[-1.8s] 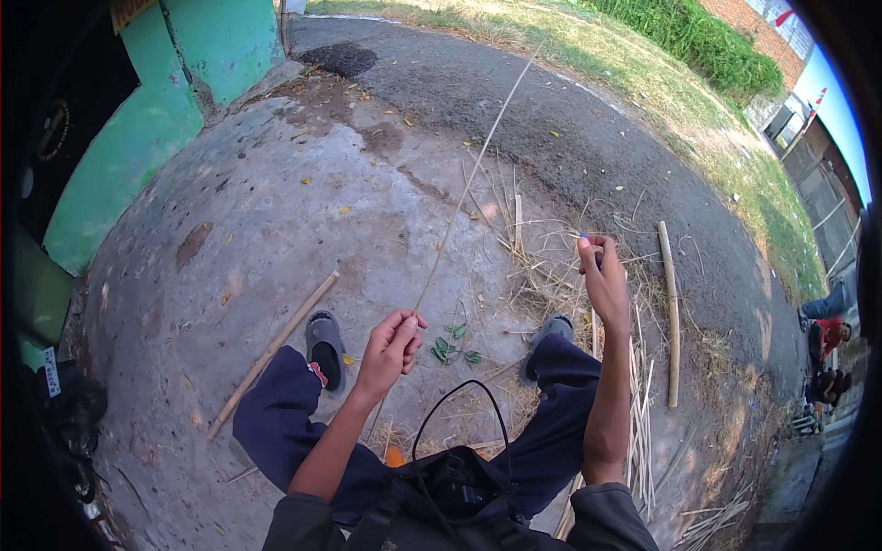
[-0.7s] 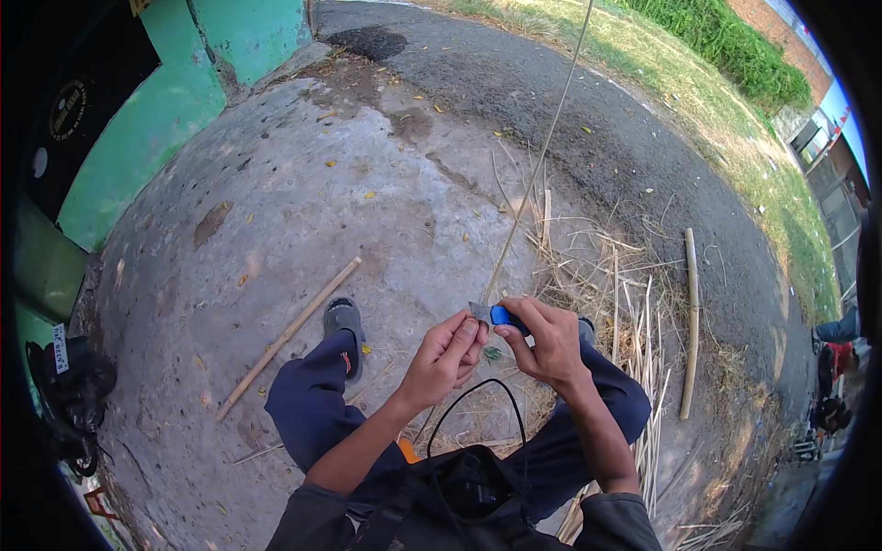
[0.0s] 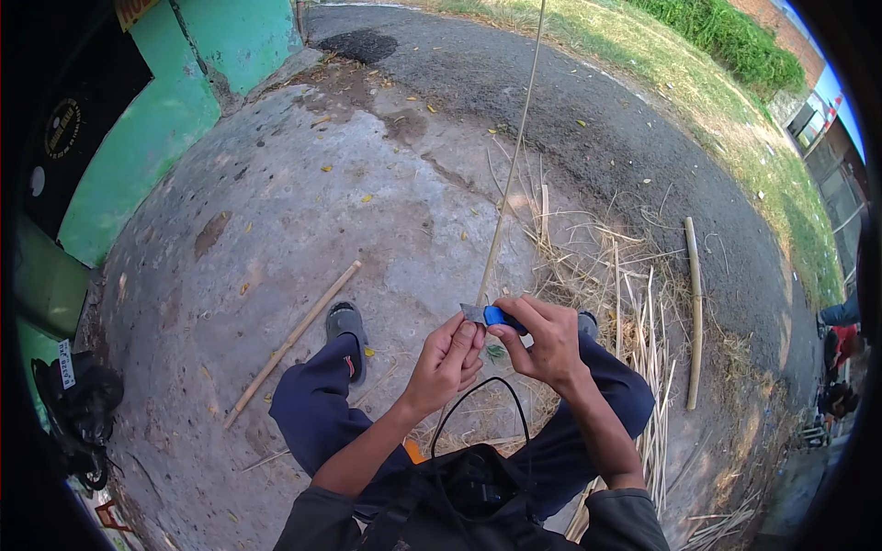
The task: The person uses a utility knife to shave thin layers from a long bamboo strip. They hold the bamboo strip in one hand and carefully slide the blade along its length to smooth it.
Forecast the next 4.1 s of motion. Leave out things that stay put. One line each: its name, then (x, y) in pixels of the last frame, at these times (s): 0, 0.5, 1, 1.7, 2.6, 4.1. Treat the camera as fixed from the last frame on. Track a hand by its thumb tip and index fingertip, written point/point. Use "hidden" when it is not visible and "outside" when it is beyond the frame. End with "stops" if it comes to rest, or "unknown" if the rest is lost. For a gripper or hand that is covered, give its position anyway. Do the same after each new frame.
long thin bamboo strip: (502, 216) (518, 212) (532, 202) (601, 224) (578, 285) (495, 334)
blue utility knife: (498, 317) (509, 308) (517, 298) (613, 254) (675, 231) (661, 239)
left hand: (472, 325)/(479, 348) (479, 330)/(482, 352) (479, 329)/(481, 351) (494, 362)/(490, 370) (430, 394)/(426, 395) (408, 408)/(406, 394)
right hand: (489, 328)/(497, 308) (499, 319)/(510, 298) (511, 309)/(522, 290) (595, 252)/(607, 241) (670, 222)/(676, 219) (658, 234)/(663, 236)

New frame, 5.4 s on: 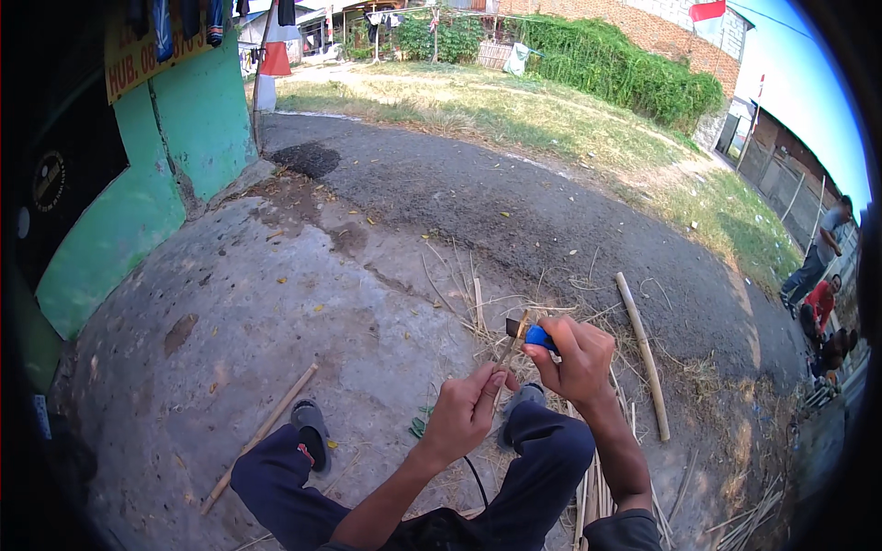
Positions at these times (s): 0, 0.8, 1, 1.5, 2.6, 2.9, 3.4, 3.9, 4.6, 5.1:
long thin bamboo strip: (493, 372) (443, 373) (395, 357) (289, 297) (509, 288) (439, 293) (413, 285) (424, 288) (437, 289) (433, 283)
blue utility knife: (539, 337) (622, 234) (547, 307) (413, 381) (522, 308) (485, 329) (411, 381) (416, 379) (419, 376) (413, 385)
left hand: (501, 372)/(511, 382) (460, 370)/(468, 383) (416, 312)/(435, 329) (231, 194)/(287, 198) (437, 392)/(449, 391) (409, 392)/(428, 395) (389, 392)/(400, 398) (396, 399)/(404, 401) (401, 402)/(405, 404) (393, 398)/(395, 400)
right hand: (519, 347)/(542, 328) (624, 226)/(623, 238) (535, 301)/(528, 305) (386, 403)/(381, 387) (507, 292)/(500, 284) (481, 326)/(467, 312) (405, 388)/(414, 378) (409, 388)/(417, 375) (413, 381)/(425, 370) (407, 394)/(418, 379)

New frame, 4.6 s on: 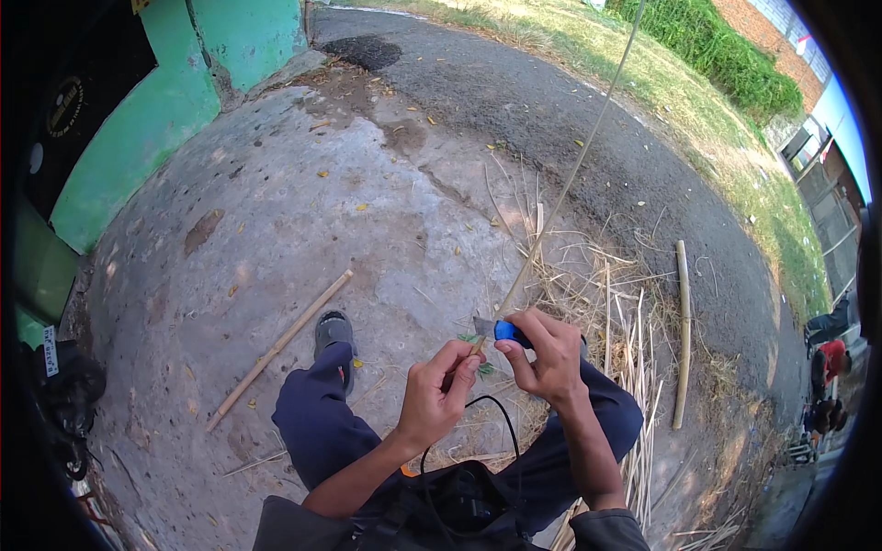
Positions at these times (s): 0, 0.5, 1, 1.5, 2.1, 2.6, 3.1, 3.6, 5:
long thin bamboo strip: (547, 223) (544, 214) (556, 219) (547, 215) (556, 217) (580, 233) (583, 248) (546, 257) (539, 236)
blue utility knife: (506, 331) (493, 339) (518, 327) (505, 329) (515, 326) (605, 288) (563, 314) (548, 320) (493, 339)
right hand: (497, 337)/(513, 324) (484, 350)/(501, 333) (500, 334)/(518, 320) (489, 338)/(508, 324) (497, 335)/(519, 319) (595, 289)/(584, 287) (514, 317)/(512, 307) (499, 330)/(492, 315) (477, 350)/(495, 337)

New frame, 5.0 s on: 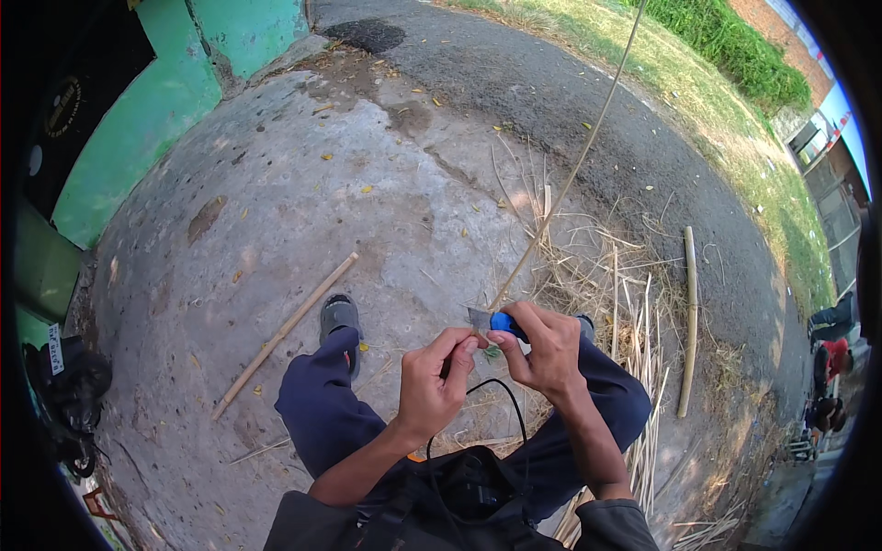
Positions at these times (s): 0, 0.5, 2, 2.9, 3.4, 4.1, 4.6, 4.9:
long thin bamboo strip: (550, 216) (566, 234) (640, 267) (576, 261) (531, 372) (511, 330) (526, 326) (518, 326)
blue utility knife: (502, 322) (555, 289) (686, 278) (644, 291) (597, 343) (550, 327) (553, 338) (549, 344)
left hand: (473, 341)/(477, 345) (481, 360)/(485, 359) (492, 359)/(497, 354) (404, 421)/(410, 416) (453, 467)/(458, 447) (459, 415)/(462, 415) (474, 406)/(468, 405) (477, 405)/(479, 397)
right hand: (485, 334)/(503, 320) (543, 291)/(557, 288) (665, 254)/(656, 255) (628, 282)/(624, 249) (545, 347)/(535, 331) (529, 342)/(530, 305) (505, 354)/(504, 349) (502, 360)/(498, 359)

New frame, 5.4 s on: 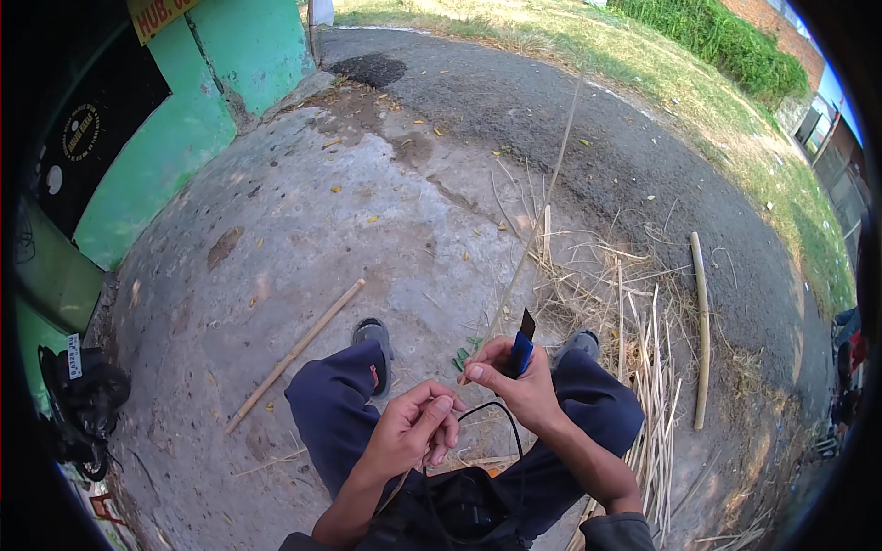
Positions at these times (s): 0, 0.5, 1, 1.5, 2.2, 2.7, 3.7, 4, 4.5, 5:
long thin bamboo strip: (485, 340) (483, 347) (465, 351) (463, 358) (492, 363) (516, 340) (472, 362) stops
blue utility knife: (520, 351) (520, 353) (474, 383) (469, 386) (548, 317) (589, 315) (534, 348) (490, 372) (489, 368) (494, 360)
left hand: (445, 400)/(460, 410) (445, 395)/(463, 404) (441, 397)/(449, 399) (442, 399)/(445, 404) (445, 421)/(442, 428) (446, 426)/(440, 427) (458, 395)/(473, 396) (453, 395)/(465, 385) (447, 399)/(456, 379) (448, 401)/(454, 380)
right hand: (467, 371)/(470, 367) (468, 374)/(468, 368) (460, 393)/(477, 372) (454, 400)/(483, 384) (536, 321)/(552, 328) (555, 306)/(548, 297) (496, 359)/(498, 332) (474, 384)/(485, 360) (471, 380)/(492, 361) (478, 367)/(501, 352)

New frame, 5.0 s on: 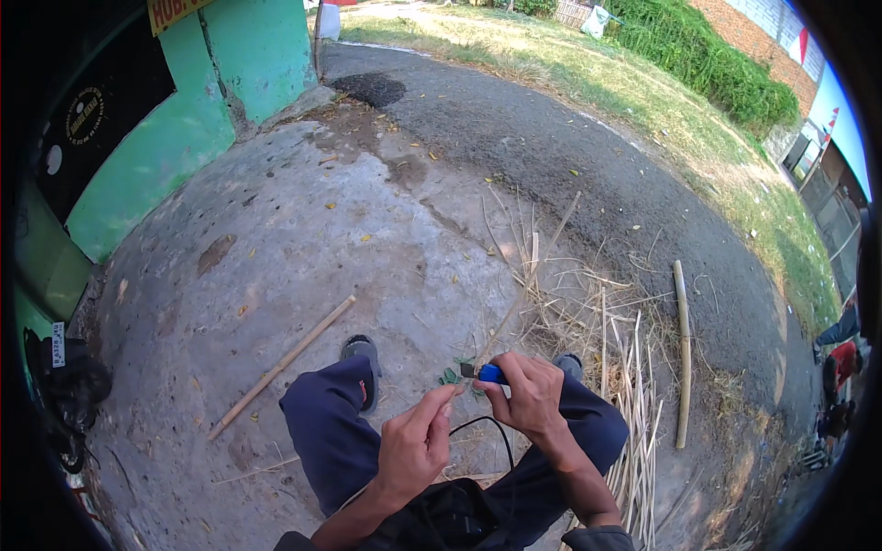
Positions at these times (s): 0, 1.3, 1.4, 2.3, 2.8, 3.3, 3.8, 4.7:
long thin bamboo strip: (466, 375) (474, 406) (474, 407) (495, 380) (487, 398) (461, 381) (466, 390) (480, 401)
blue utility knife: (491, 373) (576, 301) (588, 294) (575, 329) (576, 325) (485, 388) (494, 377) (555, 322)
left hand: (449, 409)/(455, 390) (447, 435)/(456, 422) (447, 440)/(457, 428) (468, 440)/(470, 424) (474, 416)/(479, 413) (456, 393)/(454, 395) (460, 404)/(454, 407) (455, 434)/(448, 436)
right hand: (475, 379)/(496, 366) (561, 315)/(559, 324) (584, 299)/(574, 313) (543, 328)/(535, 321) (543, 325)/(541, 321) (471, 396)/(486, 383) (473, 389)/(497, 382) (547, 324)/(552, 330)

